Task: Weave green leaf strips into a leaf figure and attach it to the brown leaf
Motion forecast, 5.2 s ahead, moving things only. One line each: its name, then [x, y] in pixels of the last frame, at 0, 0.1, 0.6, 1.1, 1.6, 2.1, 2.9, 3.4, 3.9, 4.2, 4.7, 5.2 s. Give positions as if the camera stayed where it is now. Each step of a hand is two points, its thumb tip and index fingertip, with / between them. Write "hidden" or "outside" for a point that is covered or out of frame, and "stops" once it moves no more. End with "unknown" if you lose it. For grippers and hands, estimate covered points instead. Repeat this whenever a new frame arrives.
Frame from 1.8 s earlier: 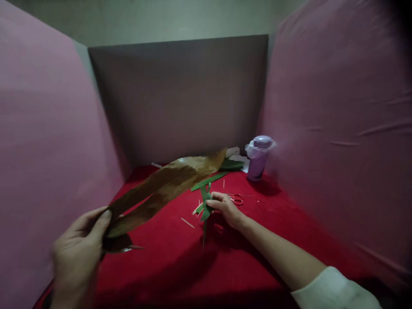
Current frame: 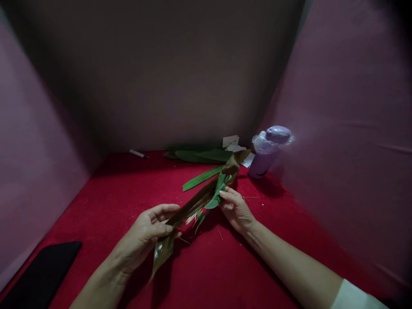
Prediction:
large glossy brown leaf: [196, 203] [196, 205] [195, 206] [198, 208] [199, 207] [198, 208] [197, 209] [196, 208] [195, 204] [192, 199] [185, 188] [177, 179]
woven green leaf figure: [218, 193] [218, 193] [221, 191] [222, 192] [220, 194] [219, 195] [218, 194] [216, 196] [215, 196] [213, 198] [211, 204] [204, 206]
left hand: [177, 229]/[179, 208] [176, 227]/[178, 208] [176, 234]/[179, 209] [172, 241]/[180, 210] [177, 238]/[183, 215] [178, 232]/[182, 219] [180, 229]/[182, 228] [181, 226]/[180, 231] [179, 224]/[179, 228] [178, 222]/[177, 225] [174, 213]/[171, 216] [169, 208]/[167, 208]
right hand: [221, 193]/[218, 189] [221, 194]/[218, 189] [222, 191]/[220, 187] [223, 190]/[221, 187] [222, 191]/[221, 191] [222, 192]/[221, 192] [221, 192]/[221, 193] [219, 193]/[219, 195] [218, 194]/[217, 195] [216, 196]/[216, 198] [213, 200]/[213, 203] [208, 203]/[207, 207]

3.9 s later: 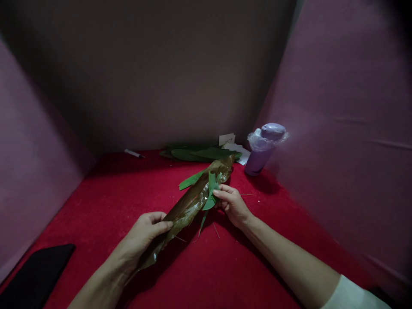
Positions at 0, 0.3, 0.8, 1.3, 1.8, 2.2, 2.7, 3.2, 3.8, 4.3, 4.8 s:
large glossy brown leaf: [191, 203] [187, 198] [180, 187] [171, 178] [177, 171] [185, 178] [187, 181] [179, 178] [180, 184] stops
woven green leaf figure: [211, 194] [209, 197] [207, 202] [200, 205] [189, 212] [185, 218] [189, 216] [191, 215] [195, 213] [191, 218] [189, 218]
left hand: [175, 223]/[175, 227] [174, 221]/[173, 224] [170, 212]/[167, 215] [164, 208]/[163, 207] [173, 213]/[175, 205] [178, 219]/[182, 208] [179, 220]/[183, 211] [173, 214]/[175, 207] [166, 209]/[162, 203] [190, 221]/[186, 205] [192, 225]/[189, 221]
right hand: [214, 192]/[213, 193] [212, 194]/[212, 196] [209, 198]/[209, 201] [204, 202]/[203, 205] [191, 210]/[193, 213] [186, 216]/[188, 212] [187, 215]/[186, 210] [197, 213]/[195, 209] [201, 210]/[200, 208] [198, 220]/[197, 215] [194, 220]/[194, 217]

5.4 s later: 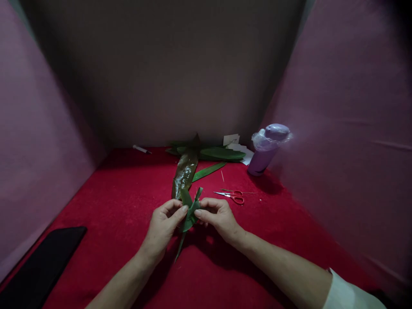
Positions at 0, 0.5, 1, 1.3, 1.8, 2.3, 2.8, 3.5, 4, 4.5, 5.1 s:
woven green leaf figure: [191, 212] [190, 213] [190, 215] [191, 214] [189, 212] [190, 213] [192, 209] [193, 210] [191, 205] [201, 208] [204, 221]
left hand: [189, 207]/[187, 212] [189, 207]/[186, 215] [191, 208]/[187, 215] [192, 207]/[191, 216] [190, 209]/[185, 209] [193, 211]/[188, 209] [195, 212]/[191, 214] [194, 211]/[194, 213] [193, 202]/[188, 202] [203, 208]/[199, 207] [205, 224]/[200, 225]
right hand: [195, 212]/[199, 214] [194, 215]/[196, 217] [192, 218]/[192, 222] [193, 218]/[190, 221] [197, 207]/[189, 211] [196, 210]/[197, 214] [197, 208]/[197, 212] [197, 207]/[197, 212] [209, 192]/[198, 199] [216, 187]/[201, 198] [207, 200]/[202, 205]

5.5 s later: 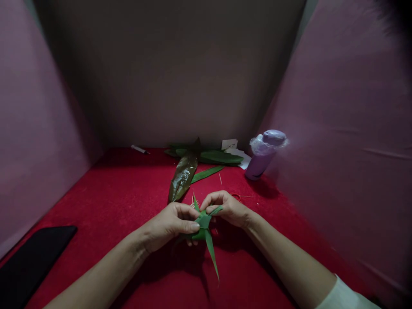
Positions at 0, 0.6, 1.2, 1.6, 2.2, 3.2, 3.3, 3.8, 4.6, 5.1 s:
woven green leaf figure: [203, 223] [199, 212] [197, 208] [194, 203] [195, 202] [204, 208] [204, 207] [205, 205] [201, 204] [201, 207]
left hand: [201, 227]/[204, 225] [197, 213]/[198, 209] [196, 208]/[197, 203] [191, 203]/[193, 199] [192, 201]/[194, 197] [190, 213]/[206, 209] [189, 213]/[205, 210] [198, 213]/[205, 206] [195, 209]/[194, 196] [187, 214]/[194, 210]
right hand: [207, 211]/[203, 210] [208, 199]/[212, 197] [208, 198]/[210, 198] [212, 197]/[209, 199] [205, 199]/[200, 200] [209, 204]/[201, 200] [211, 206]/[204, 198] [210, 205]/[207, 194] [209, 200]/[211, 196] [224, 216]/[213, 214]

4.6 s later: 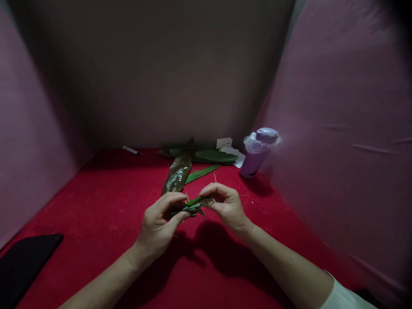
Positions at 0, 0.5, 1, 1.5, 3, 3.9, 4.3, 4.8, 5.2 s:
left hand: [187, 212]/[186, 199] [178, 218]/[184, 214] [182, 216]/[186, 216] [183, 213]/[188, 214] [187, 212]/[187, 212] [192, 215]/[187, 217] [190, 212]/[189, 201] [190, 213]/[193, 206] [192, 212]/[191, 204]
right hand: [201, 203]/[203, 198] [215, 219]/[203, 219] [211, 209]/[210, 209] [209, 201]/[210, 202] [206, 198]/[203, 194] [203, 200]/[204, 198] [202, 198]/[204, 196] [199, 201]/[198, 196] [196, 201]/[200, 204]

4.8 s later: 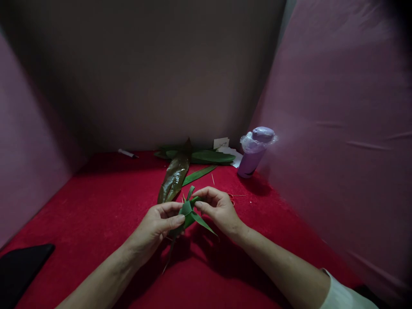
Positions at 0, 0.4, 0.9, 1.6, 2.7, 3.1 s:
large glossy brown leaf: [174, 177] [174, 177] [174, 177] [174, 177] [172, 181] [182, 199]
woven green leaf figure: [187, 213] [189, 213] [189, 215] [188, 216] [144, 192] [144, 195]
left hand: [187, 217]/[190, 210] [189, 216]/[188, 208] [188, 213]/[184, 210] [188, 213]/[182, 218] [148, 183]/[143, 183] [157, 188]/[154, 190]
right hand: [195, 204]/[195, 199] [193, 204]/[197, 208] [191, 214]/[194, 216] [190, 210]/[194, 214] [179, 167]/[180, 168] [190, 182]/[193, 186]

